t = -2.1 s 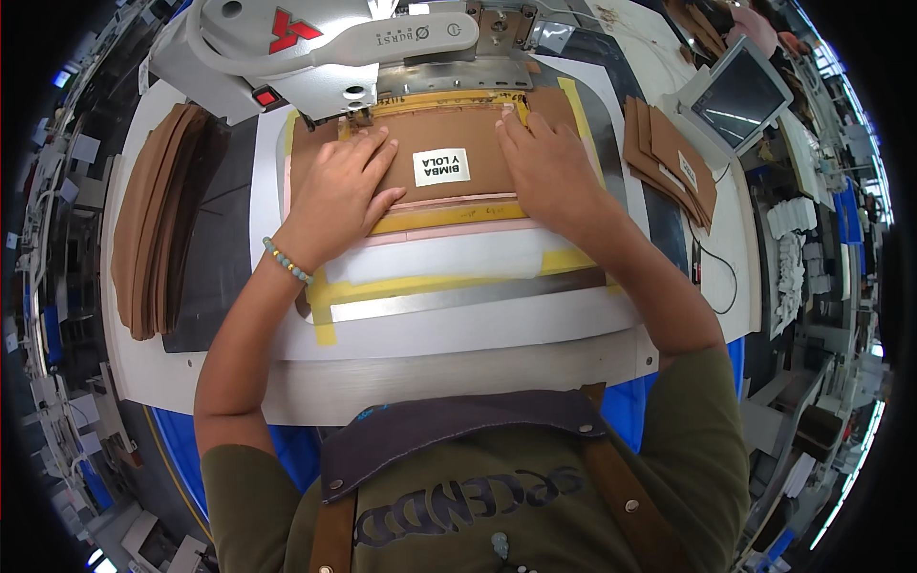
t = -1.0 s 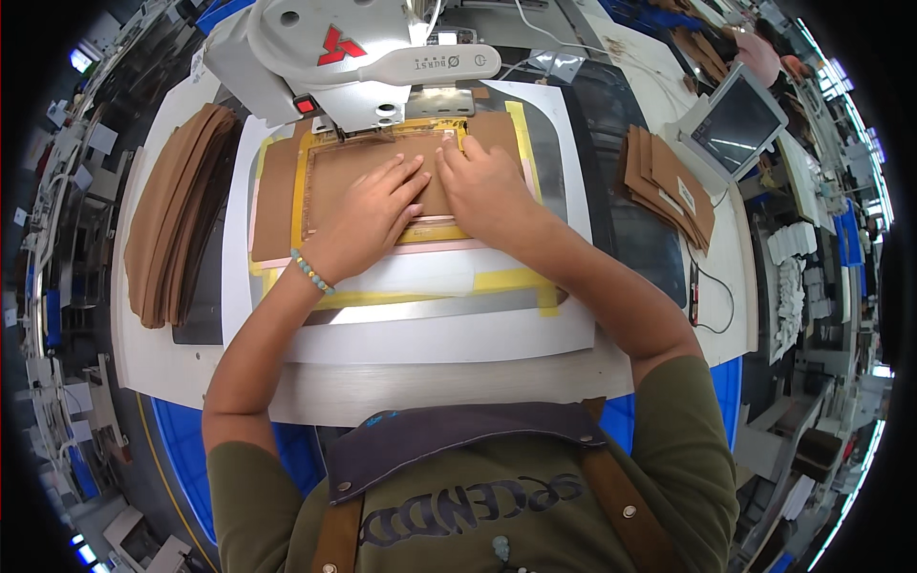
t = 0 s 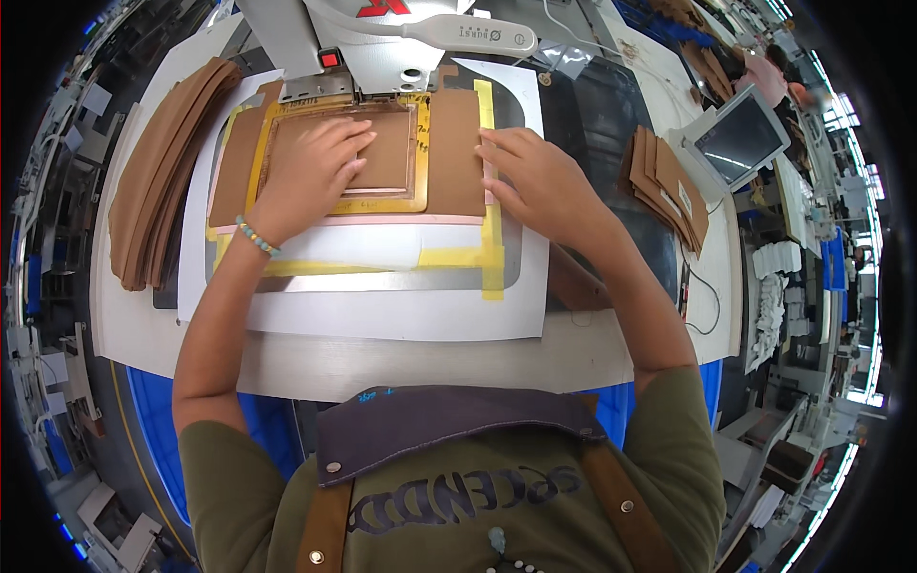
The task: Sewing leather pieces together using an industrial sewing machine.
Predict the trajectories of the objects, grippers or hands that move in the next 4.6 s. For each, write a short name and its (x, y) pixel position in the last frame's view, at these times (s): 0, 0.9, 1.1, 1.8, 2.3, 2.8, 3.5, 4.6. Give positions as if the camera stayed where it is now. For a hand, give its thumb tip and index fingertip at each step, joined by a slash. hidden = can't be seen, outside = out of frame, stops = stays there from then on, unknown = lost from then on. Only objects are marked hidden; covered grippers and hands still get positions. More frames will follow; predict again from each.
brown leather panel with white logo label: (348, 152) (347, 147) (349, 141) (355, 107) (350, 99) (350, 107) (411, 103) (167, 219)
left hand: (355, 162)/(366, 136) (365, 217)/(385, 185) (367, 208)/(388, 177) (376, 156)/(386, 134) (360, 142)/(368, 115) (248, 131)/(248, 109) (298, 117)/(305, 100) (62, 290)/(51, 258)
right hand: (492, 184)/(486, 153) (422, 190)/(406, 171) (432, 187)/(408, 166) (441, 547)/outside (495, 428)/(441, 439) (402, 226)/(366, 198) (416, 202)/(402, 170) (452, 180)/(448, 157)

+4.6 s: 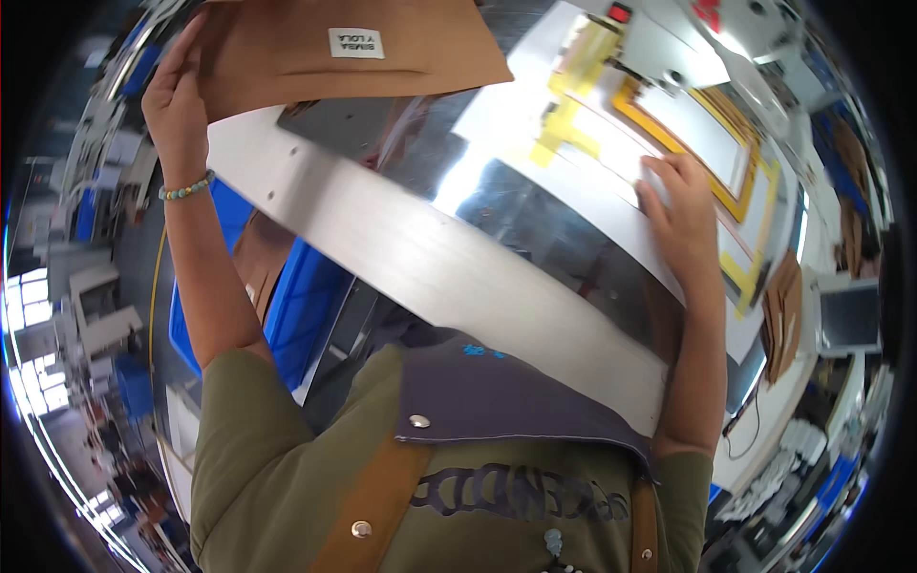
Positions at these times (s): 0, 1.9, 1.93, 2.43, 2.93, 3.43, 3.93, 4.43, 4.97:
thin translucent white strip: hidden (628, 164) (628, 164) (634, 159) (663, 135) (654, 130) (660, 127) (672, 143) (672, 143)
left hand: (192, 56)/(198, 20) (608, 169)/(622, 146) (606, 168)/(618, 144) (611, 152)/(599, 146) (601, 110)/(601, 104) (592, 148)/(597, 103) (593, 144)/(598, 103) (590, 133)/(594, 97) (592, 134)/(596, 97)
right hand: (643, 186)/(650, 165) (637, 189)/(644, 166) (638, 189)/(645, 166) (650, 176)/(654, 162) (679, 151)/(678, 146) (662, 128)/(658, 122) (667, 124)/(661, 118) (717, 187)/(716, 184) (723, 189)/(717, 191)

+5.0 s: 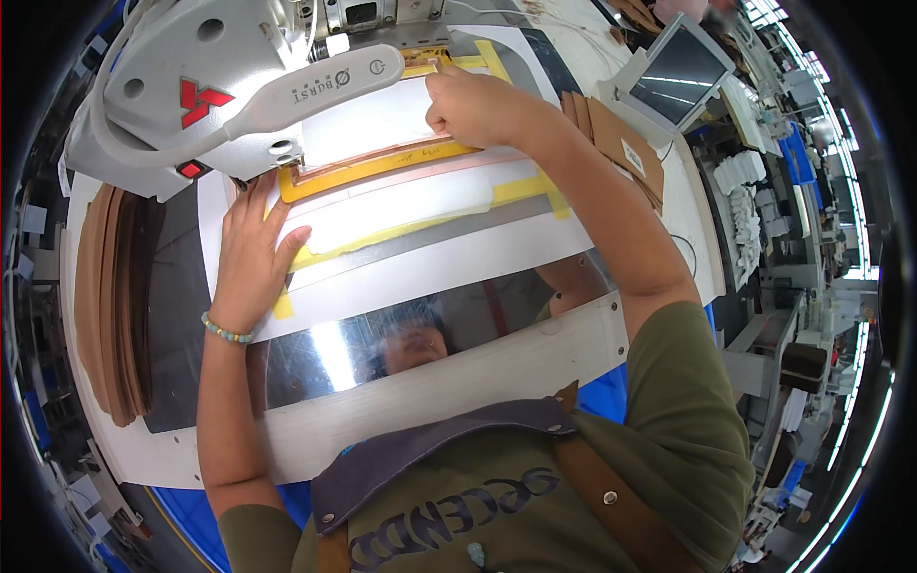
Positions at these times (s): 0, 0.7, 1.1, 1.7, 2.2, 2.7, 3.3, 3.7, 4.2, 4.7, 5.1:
right hand: (449, 127)/(447, 135) (420, 114)/(419, 123) (326, 138)/(314, 149) (339, 142)/(327, 145) (325, 161)/(351, 155) (423, 115)/(421, 113) (441, 129)/(442, 126) (443, 130)/(438, 122) (446, 131)/(443, 129) (441, 90)/(447, 101) (440, 117)/(444, 125)

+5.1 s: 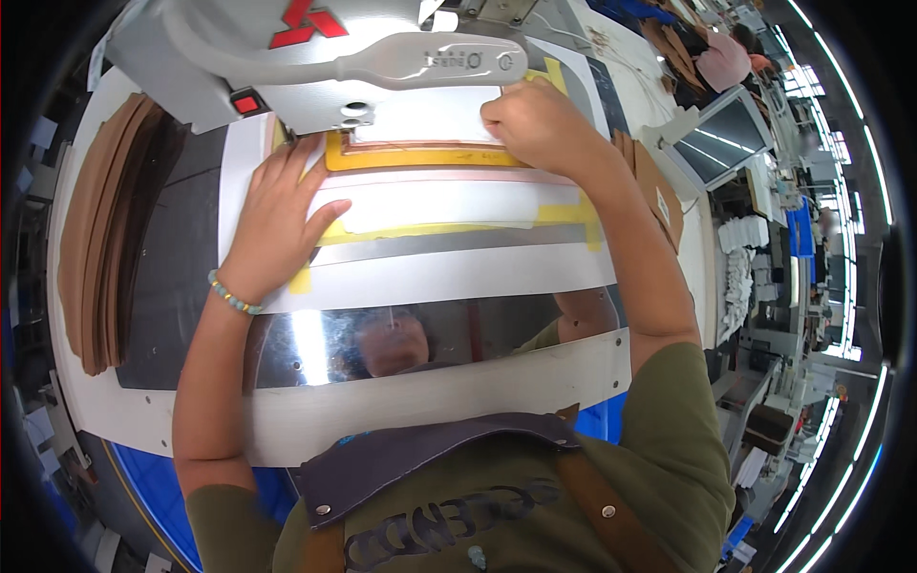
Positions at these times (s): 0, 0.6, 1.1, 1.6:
left hand: (336, 203)/(324, 153) (338, 204)/(325, 151) (178, 148)/(172, 128) (99, 181)/(97, 175)
right hand: (499, 124)/(500, 133) (385, 130)/(360, 128) (510, 140)/(492, 140) (497, 149)/(481, 151)

